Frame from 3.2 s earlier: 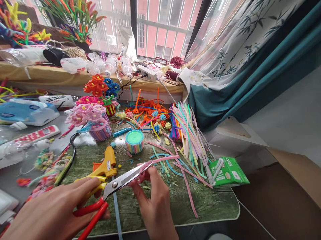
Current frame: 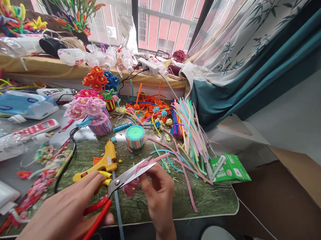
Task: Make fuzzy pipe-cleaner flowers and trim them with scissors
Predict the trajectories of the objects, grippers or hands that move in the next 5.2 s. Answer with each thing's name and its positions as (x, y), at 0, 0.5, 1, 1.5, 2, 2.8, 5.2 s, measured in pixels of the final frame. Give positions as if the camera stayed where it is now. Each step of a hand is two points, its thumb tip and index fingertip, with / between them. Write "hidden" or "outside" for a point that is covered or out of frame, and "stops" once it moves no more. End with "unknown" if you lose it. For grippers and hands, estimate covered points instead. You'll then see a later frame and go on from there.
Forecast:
red and yellow handled scissors: (115, 185) (115, 185) (112, 186) (108, 185) (110, 184) (111, 185) hidden
pink pipe-cleaner flower: (132, 186) (122, 189) (122, 191) (120, 190) (114, 194) (117, 192) (160, 201)
left hand: (92, 206)/(106, 179) (99, 203)/(106, 191) (98, 201)/(95, 204) (91, 202)/(87, 205) (90, 208)/(103, 188) (98, 202)/(94, 207) unknown
right hand: (138, 173)/(134, 177) (127, 177)/(127, 184) (126, 180)/(125, 188) (124, 178)/(124, 186) (118, 183)/(117, 192) (120, 182)/(117, 196) (157, 179)/(157, 187)

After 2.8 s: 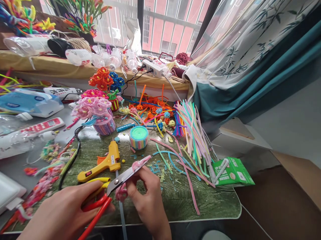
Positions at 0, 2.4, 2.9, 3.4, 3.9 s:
red and yellow handled scissors: (114, 184) hidden (138, 162) (142, 166) (146, 169)
pink pipe-cleaner flower: (122, 191) (164, 201) (163, 205) (167, 196) (161, 197)
right hand: (125, 181)/(122, 195) (162, 180)/(161, 188) (163, 185)/(160, 192) (169, 173)/(163, 173) (163, 170)/(156, 164)

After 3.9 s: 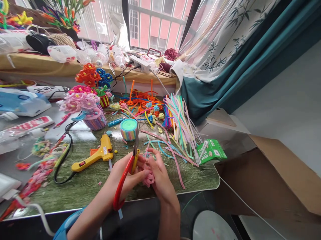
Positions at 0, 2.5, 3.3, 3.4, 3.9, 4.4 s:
red and yellow handled scissors: (134, 154) (127, 146) (129, 165) (129, 165) (107, 146) (99, 145)
pink pipe-cleaner flower: (148, 176) (147, 167) (142, 167) (141, 166) (150, 156) (140, 164)
left hand: (154, 172)/(147, 165) (151, 159)/(141, 153) (135, 166)/(138, 162) (134, 166)/(137, 160) (136, 154)/(128, 150) (138, 150)/(127, 153)
right hand: (150, 154)/(146, 152) (145, 167)/(142, 167) (144, 158)/(139, 171) (145, 157)/(137, 170) (142, 157)/(147, 154) (134, 173)/(139, 158)

